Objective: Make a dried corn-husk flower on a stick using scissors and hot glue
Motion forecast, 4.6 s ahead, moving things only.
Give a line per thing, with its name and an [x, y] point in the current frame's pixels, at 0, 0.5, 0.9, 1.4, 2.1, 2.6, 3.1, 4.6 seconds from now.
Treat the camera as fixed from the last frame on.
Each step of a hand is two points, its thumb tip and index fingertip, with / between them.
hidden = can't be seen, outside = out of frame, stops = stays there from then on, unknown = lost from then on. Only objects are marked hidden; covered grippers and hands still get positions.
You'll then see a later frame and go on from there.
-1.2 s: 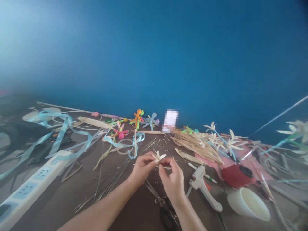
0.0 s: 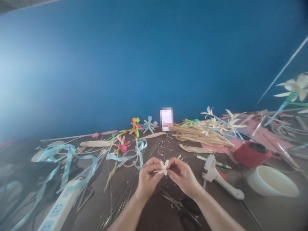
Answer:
small corn-husk flower: [164, 168] [163, 168] [165, 164] [165, 171] [168, 178] [167, 171] [162, 161] [139, 145]
left hand: [164, 172]/[166, 170] [163, 171]/[164, 173] [165, 171]/[167, 167] [167, 176]/[166, 174] [168, 182]/[169, 180] [167, 175]/[168, 176] [165, 169]/[167, 167] [141, 151]/[142, 150]
right hand: [167, 170]/[168, 169] [166, 171]/[167, 171] [167, 169]/[168, 170] [167, 175]/[168, 175] [169, 179]/[169, 179] [168, 174]/[168, 174] [166, 169]/[166, 169] [155, 198]/[143, 180]

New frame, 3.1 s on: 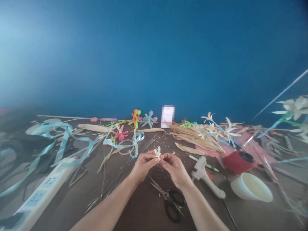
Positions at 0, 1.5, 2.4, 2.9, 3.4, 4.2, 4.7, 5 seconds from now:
small corn-husk flower: [158, 153] [138, 135] [146, 147] [155, 151] [155, 151] [158, 154] [155, 153] [157, 156]
single corn-husk petal: hidden hidden hidden [165, 150] [160, 155] [162, 156] [162, 155] [164, 154]
left hand: [160, 160]/[162, 159] [140, 141]/[140, 140] [146, 152]/[149, 152] [155, 156]/[158, 158] [157, 157]/[158, 158] [157, 159]/[159, 160] [156, 158]/[157, 159] [157, 160]/[160, 161]
right hand: [161, 161]/[161, 161] [146, 184]/[139, 166] [160, 130]/[163, 131] [167, 148]/[166, 153] [164, 156]/[163, 159] [162, 158]/[162, 158] [161, 157]/[161, 161] [163, 157]/[162, 161]

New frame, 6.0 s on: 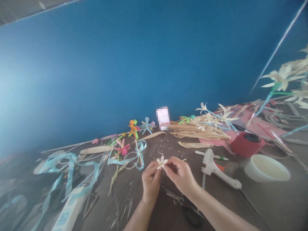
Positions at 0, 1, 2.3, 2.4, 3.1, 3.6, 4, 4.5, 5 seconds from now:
small corn-husk flower: [162, 163] [154, 158] [153, 156] [154, 156] [153, 157] [152, 157] [155, 158] stops
single corn-husk petal: [166, 162] [165, 161] hidden hidden [176, 158] stops
left hand: [162, 168]/[165, 164] [157, 162]/[160, 160] [155, 162]/[155, 159] [155, 162]/[156, 159] [154, 161]/[156, 159] [154, 161]/[157, 159] [157, 162]/[159, 161] stops
right hand: [166, 167]/[165, 169] [166, 164]/[167, 168] [172, 162]/[170, 165] [171, 162]/[169, 164] [167, 167]/[163, 164] [167, 169]/[162, 169] [167, 168]/[165, 168] stops

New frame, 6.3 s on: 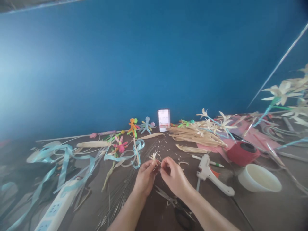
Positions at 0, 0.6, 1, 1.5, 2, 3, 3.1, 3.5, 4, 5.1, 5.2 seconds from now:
small corn-husk flower: [154, 158] [150, 156] [151, 157] [156, 158] [157, 159] [156, 158] [155, 158] [158, 161] [157, 159] [160, 161] [160, 161]
left hand: [155, 162]/[157, 164] [151, 160]/[152, 160] [153, 161]/[154, 162] [156, 163]/[159, 164] [159, 164]/[162, 166] [156, 163]/[158, 164] [157, 164]/[159, 164] [159, 166]/[161, 167] [159, 164]/[161, 164] stops
right hand: [164, 170]/[164, 169] [178, 154]/[175, 155] [187, 162]/[183, 162] [173, 161]/[170, 161] [168, 163]/[165, 164] [167, 162]/[164, 162] [167, 160]/[164, 161] [164, 163]/[162, 163] stops

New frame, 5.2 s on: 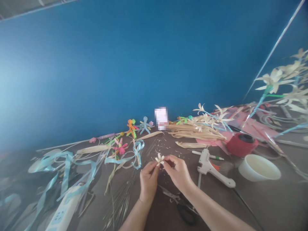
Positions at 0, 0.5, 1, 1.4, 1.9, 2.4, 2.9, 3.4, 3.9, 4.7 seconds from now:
right hand: [164, 161]/[161, 162] [165, 162]/[161, 161] [164, 162]/[161, 163] [165, 162]/[162, 164] [164, 164]/[164, 166] [164, 166]/[163, 166] [164, 167]/[163, 165] [162, 168]/[162, 165] [164, 166]/[163, 163] [163, 165]/[164, 166]

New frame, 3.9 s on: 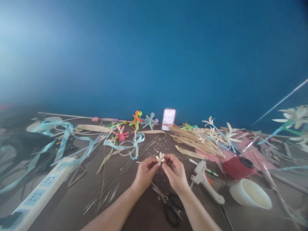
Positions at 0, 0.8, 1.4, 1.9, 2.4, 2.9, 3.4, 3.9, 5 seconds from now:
small corn-husk flower: [160, 158] [161, 158] [161, 158] [160, 159] [159, 159] [159, 160] [159, 158] [147, 147] [152, 151]
left hand: [160, 164]/[162, 164] [160, 163]/[163, 163] [160, 163]/[162, 162] [160, 165]/[162, 162] [160, 165]/[161, 164] [159, 164]/[161, 164] [161, 164]/[161, 163] [150, 154]/[148, 153] [153, 156]/[153, 157]
right hand: [164, 163]/[163, 160] [163, 162]/[163, 164] [163, 163]/[162, 163] [163, 163]/[162, 162] [163, 162]/[161, 162] [163, 162]/[161, 160] [163, 162]/[161, 161] [162, 172]/[162, 171] [161, 164]/[160, 168]

